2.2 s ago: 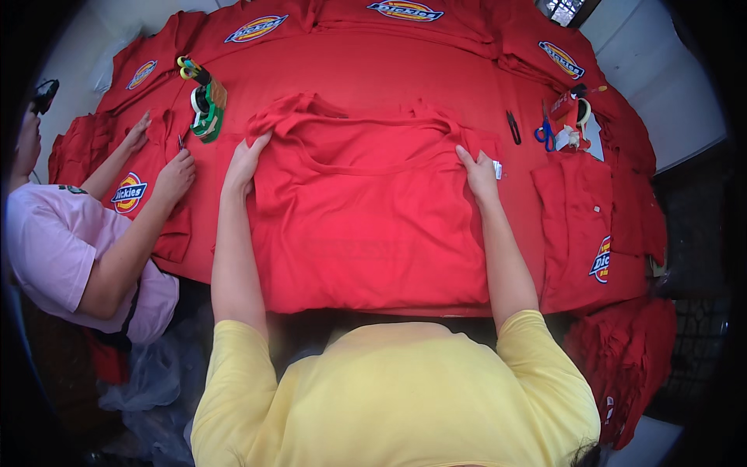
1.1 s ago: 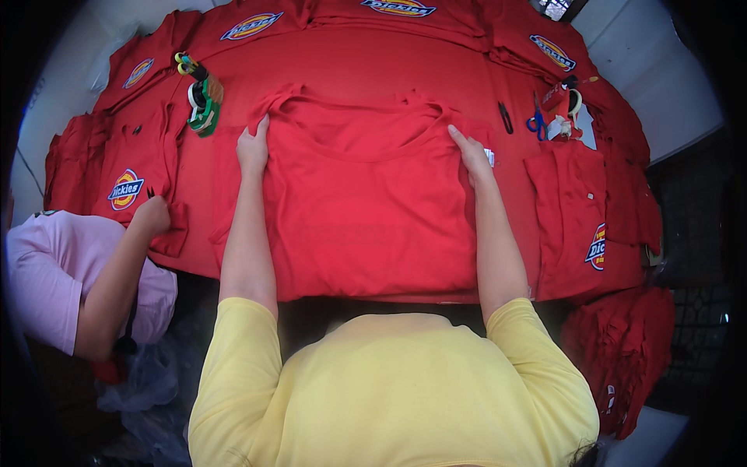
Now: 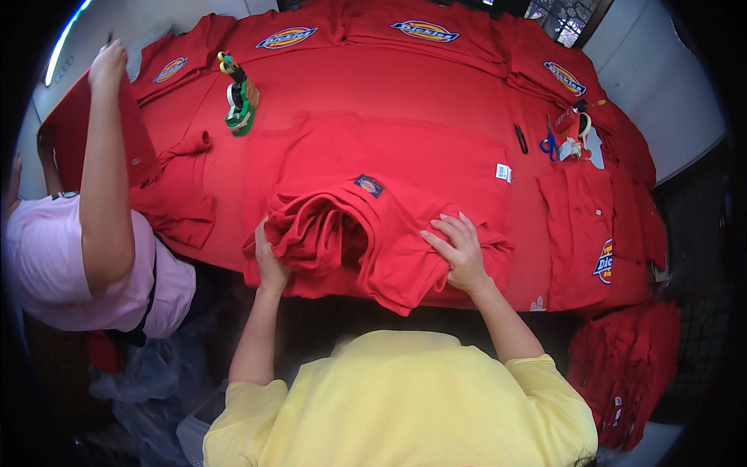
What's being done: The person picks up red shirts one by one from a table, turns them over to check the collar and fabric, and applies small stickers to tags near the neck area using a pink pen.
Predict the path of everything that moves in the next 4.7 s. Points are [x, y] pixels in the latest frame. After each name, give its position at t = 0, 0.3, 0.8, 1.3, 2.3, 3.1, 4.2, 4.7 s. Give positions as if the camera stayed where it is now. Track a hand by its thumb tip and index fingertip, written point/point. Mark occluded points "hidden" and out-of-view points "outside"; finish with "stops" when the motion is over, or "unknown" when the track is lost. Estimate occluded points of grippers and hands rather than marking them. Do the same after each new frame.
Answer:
stack of red shirts: [373, 216] [371, 212] [364, 54] [385, 105] [397, 175] [397, 175] [405, 166] [381, 140]
black thread snips: [521, 139] [521, 139] [521, 139] [521, 141] [521, 145] [530, 146] [542, 151] [542, 151]
left hand: [297, 243]/[282, 221] [278, 216]/[270, 195] [106, 40]/[105, 19] outside [379, 96]/[368, 78] [310, 210]/[276, 196] [434, 291]/[454, 250] [385, 175]/[393, 177]
right hand: [440, 253]/[426, 233] [460, 215]/[453, 196] unknown

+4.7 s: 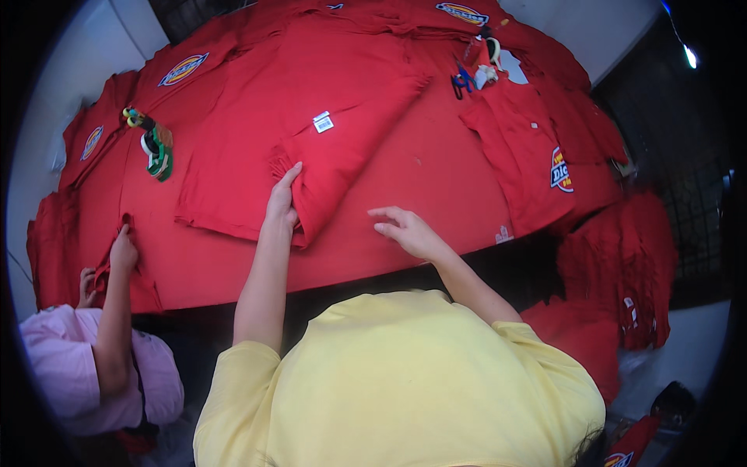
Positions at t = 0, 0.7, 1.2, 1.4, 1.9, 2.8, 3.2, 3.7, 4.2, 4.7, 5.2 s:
stack of red shirts: [298, 134] [293, 127] [298, 149] [305, 146] stops
pink pen: hidden hidden hidden hidden hidden [374, 162] [389, 147] [363, 124] [349, 137] [350, 136] [363, 143]
pink pen cap: hidden hidden hidden hidden hidden hidden [364, 171] [331, 161] [304, 153] [304, 154] [315, 147]
left hand: [299, 164]/[310, 164] [296, 167]/[301, 170] [322, 215]/[302, 207] [303, 185]/[286, 144] [331, 159]/[324, 132] [316, 143]/[308, 131] [374, 173]/[372, 172] [333, 154]/[324, 148] [317, 144]/[323, 147] [322, 142]/[325, 146] [326, 146]/[325, 137]
right hand: [378, 227]/[371, 214] [340, 126]/[320, 120] [319, 161]/[330, 142] [339, 108]/[339, 103] [496, 35]/[498, 32] [389, 169]/[382, 158] [374, 159]/[373, 156] [352, 115]/[340, 120] [334, 128]/[332, 138] [334, 129]/[336, 124] [352, 135]/[348, 133]

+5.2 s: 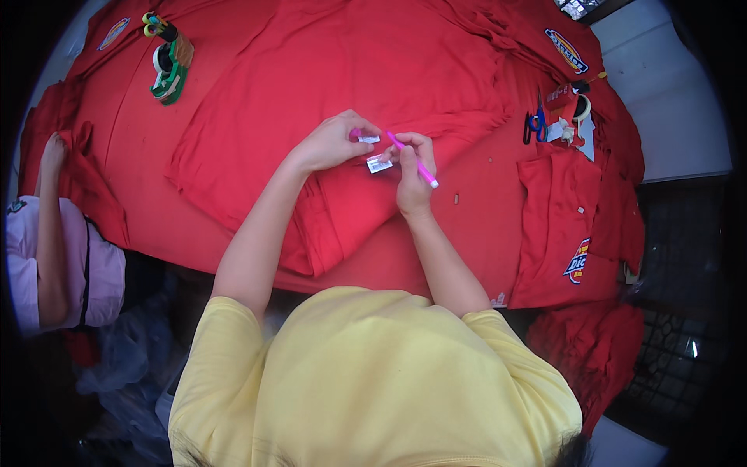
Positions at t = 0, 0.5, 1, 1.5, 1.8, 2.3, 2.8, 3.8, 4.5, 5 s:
pink pen: [412, 159] [407, 151] [401, 152] [404, 149] [439, 164] [402, 155] [429, 168] [412, 178] [400, 196] [408, 187]
pink pen cap: [355, 134] [358, 142] [346, 130] [357, 143] [355, 141] [345, 138] [335, 126] [340, 167] [337, 187] [346, 178]
left hand: [368, 140]/[371, 126] [367, 142]/[366, 135] [364, 126]/[359, 132] [376, 139]/[376, 143] [369, 145]/[366, 136] [364, 138]/[365, 141] [354, 126]/[353, 129] [358, 166]/[354, 158] [351, 188]/[352, 188] [356, 177]/[352, 170]
right hand: [404, 145]/[399, 138] [396, 134]/[390, 133] [387, 136]/[382, 139] [395, 136]/[399, 122] [445, 151]/[421, 140] [390, 138]/[383, 138] [431, 154]/[414, 141] [393, 164]/[388, 166] [381, 186]/[377, 190] [393, 175]/[398, 153]

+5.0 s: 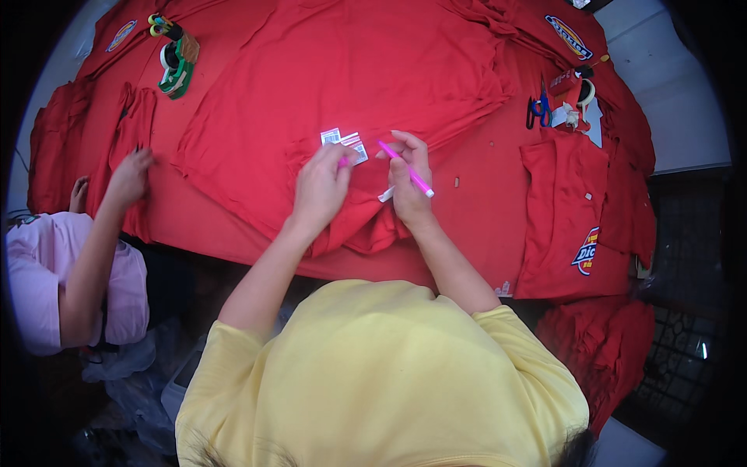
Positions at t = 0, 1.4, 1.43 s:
left hand: [353, 160]/[349, 153] [364, 161]/[367, 163] [363, 160]/[365, 162]

